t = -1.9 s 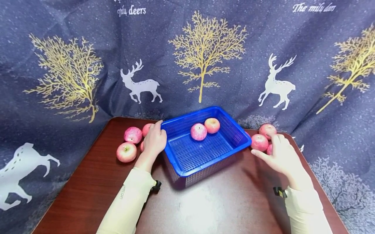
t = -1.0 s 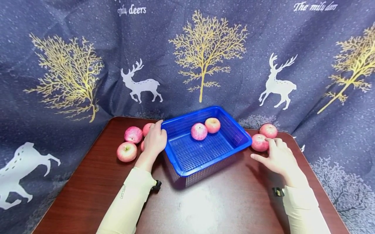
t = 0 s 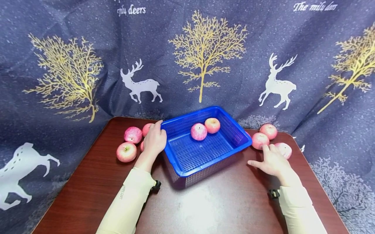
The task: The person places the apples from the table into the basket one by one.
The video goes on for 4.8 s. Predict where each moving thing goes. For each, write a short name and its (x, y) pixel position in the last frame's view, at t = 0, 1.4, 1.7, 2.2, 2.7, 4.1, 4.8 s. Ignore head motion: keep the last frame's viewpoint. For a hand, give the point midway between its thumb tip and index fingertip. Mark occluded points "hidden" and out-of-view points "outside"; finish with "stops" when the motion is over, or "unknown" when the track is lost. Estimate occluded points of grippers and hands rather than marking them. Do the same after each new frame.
pink-red striped apple: (282, 151) (282, 150) (282, 150) (281, 151) (282, 152) (276, 137) (254, 127)
right hand: (256, 157) (274, 147) (276, 147) (276, 149) (278, 151) (275, 132) (251, 124)

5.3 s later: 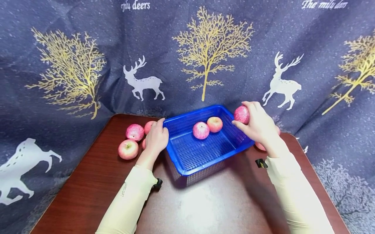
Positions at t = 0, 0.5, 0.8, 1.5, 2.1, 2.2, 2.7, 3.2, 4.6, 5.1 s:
pink-red striped apple: (243, 115) (227, 110) (219, 110) (203, 115) (192, 123) (190, 124) (184, 130) (182, 135) (184, 136) (186, 135)
right hand: (238, 112) (223, 109) (214, 109) (198, 115) (186, 124) (184, 126) (178, 132) (178, 137) stops

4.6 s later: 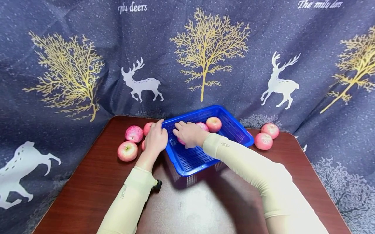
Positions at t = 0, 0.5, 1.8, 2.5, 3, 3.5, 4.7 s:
right hand: (179, 140) (178, 140) (192, 119) (216, 115) (229, 119) (242, 125) (260, 131)

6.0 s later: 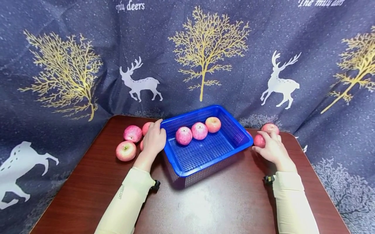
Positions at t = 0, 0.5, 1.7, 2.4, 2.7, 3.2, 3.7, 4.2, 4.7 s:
pinkish-red apple: (261, 141) (262, 142) (264, 143) (268, 140) (269, 135) (268, 129) (255, 128) (246, 128) (238, 130)
right hand: (256, 140) (257, 142) (260, 141) (264, 137) (265, 132) (264, 126) (252, 125) (241, 127) (233, 129)

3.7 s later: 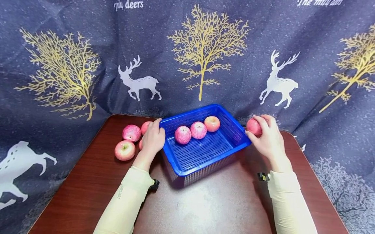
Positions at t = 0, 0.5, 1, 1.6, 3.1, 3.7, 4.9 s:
pinkish-red apple: (254, 127) (245, 127) (237, 129) (232, 130) (226, 137) (225, 140) (225, 143)
right hand: (251, 125) (240, 126) (232, 128) (227, 130) (220, 139) (220, 140) (221, 142)

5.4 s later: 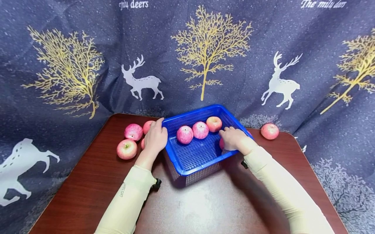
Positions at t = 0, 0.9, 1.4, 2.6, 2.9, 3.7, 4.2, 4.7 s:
right hand: (221, 144) (231, 121) (244, 119) (267, 122) (268, 123) (268, 126) (265, 128) (264, 130)

